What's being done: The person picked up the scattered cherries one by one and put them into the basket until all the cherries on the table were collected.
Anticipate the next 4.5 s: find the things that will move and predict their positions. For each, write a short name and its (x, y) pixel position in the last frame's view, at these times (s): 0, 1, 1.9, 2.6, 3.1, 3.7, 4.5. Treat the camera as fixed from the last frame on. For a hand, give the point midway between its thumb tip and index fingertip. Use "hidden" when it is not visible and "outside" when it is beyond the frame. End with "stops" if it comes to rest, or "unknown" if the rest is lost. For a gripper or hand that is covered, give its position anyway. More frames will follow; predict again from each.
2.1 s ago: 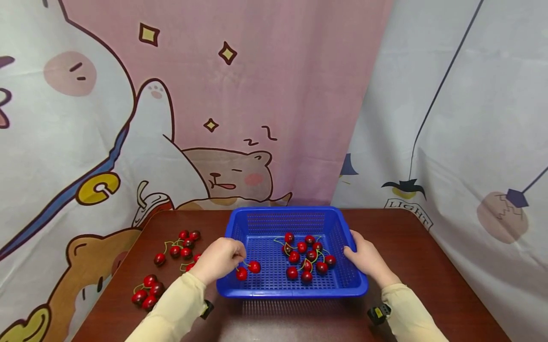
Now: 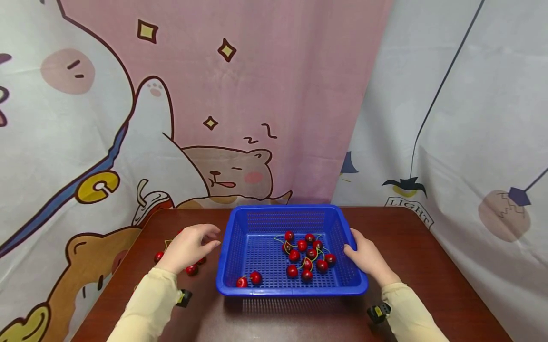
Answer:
pair of red cherries: (195, 265) (195, 265) (195, 265) (195, 263) (196, 260) (197, 258) (227, 215)
left hand: (221, 241) (187, 258) (183, 267) (182, 266) (182, 268) (187, 254) (216, 211)

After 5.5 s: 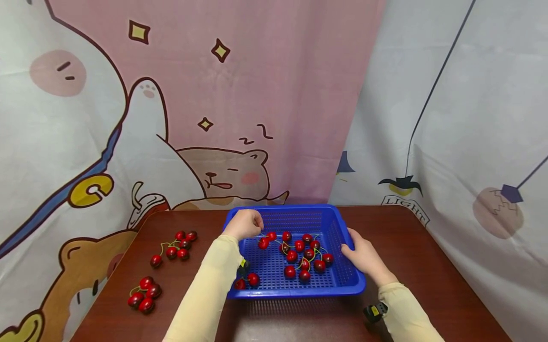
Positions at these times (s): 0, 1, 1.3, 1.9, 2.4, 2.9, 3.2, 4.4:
pair of red cherries: (267, 240) (273, 264) (273, 264) (270, 257) stops
left hand: (261, 231) (269, 253) (270, 253) (264, 231) (242, 208) (204, 206) (188, 222) (173, 240)

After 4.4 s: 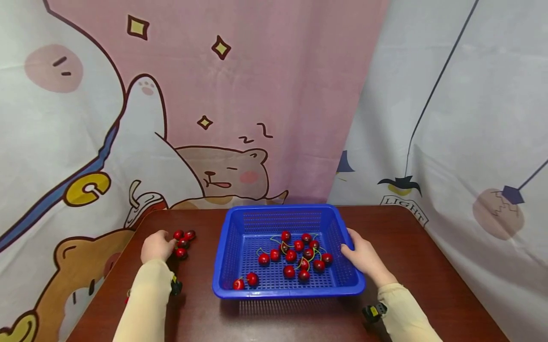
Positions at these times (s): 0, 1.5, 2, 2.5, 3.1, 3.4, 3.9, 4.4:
pair of red cherries: (182, 249) (189, 250) (185, 237) (206, 211) (240, 202) (252, 209) (270, 227) (275, 250)
left hand: (171, 240) (174, 250) (174, 232) (194, 205) (229, 194) (243, 200) (263, 215) (273, 237)

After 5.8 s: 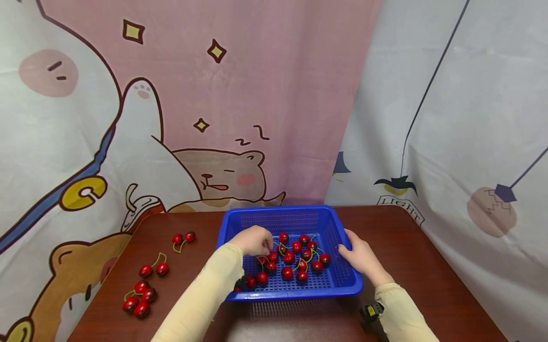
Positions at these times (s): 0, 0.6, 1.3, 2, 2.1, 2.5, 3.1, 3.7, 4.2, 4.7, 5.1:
pair of red cherries: (184, 237) (184, 237) (184, 237) (184, 237) (184, 237) (184, 237) (186, 237) (191, 244) (196, 232) (207, 206) (228, 196)
left hand: (272, 254) (261, 226) (218, 212) (191, 230) (189, 233) (186, 242) (185, 251) (185, 254) (188, 240) (199, 213) (220, 203)

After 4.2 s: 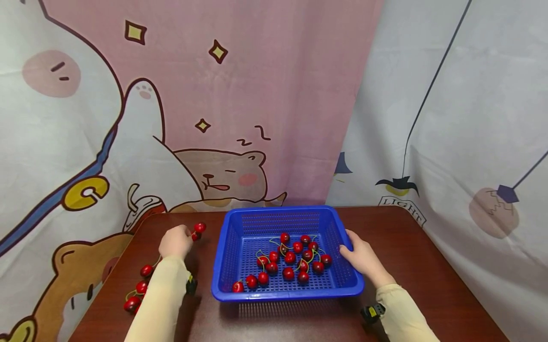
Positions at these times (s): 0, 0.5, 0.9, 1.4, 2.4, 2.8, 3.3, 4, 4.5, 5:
pair of red cherries: (198, 232) (208, 206) (229, 196) (255, 202) (263, 228) (264, 242) stops
left hand: (189, 240) (200, 214) (221, 203) (247, 207) (255, 231) (257, 238) (257, 234) (258, 219) (236, 207) (206, 209)

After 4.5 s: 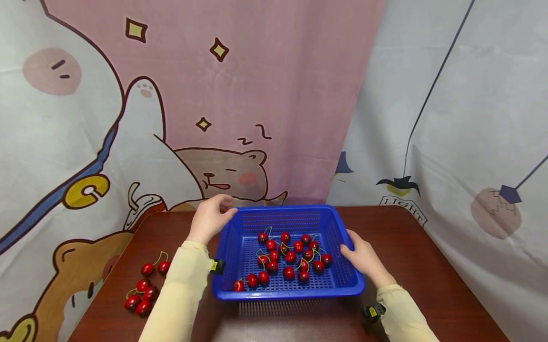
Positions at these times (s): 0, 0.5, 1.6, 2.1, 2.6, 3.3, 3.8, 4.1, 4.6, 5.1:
pair of red cherries: (156, 269) (156, 269) (156, 269) (156, 269) (160, 268) (165, 266) (184, 244) (200, 229) (226, 217) (244, 223)
left hand: (236, 206) (207, 208) (175, 239) (166, 246) unknown

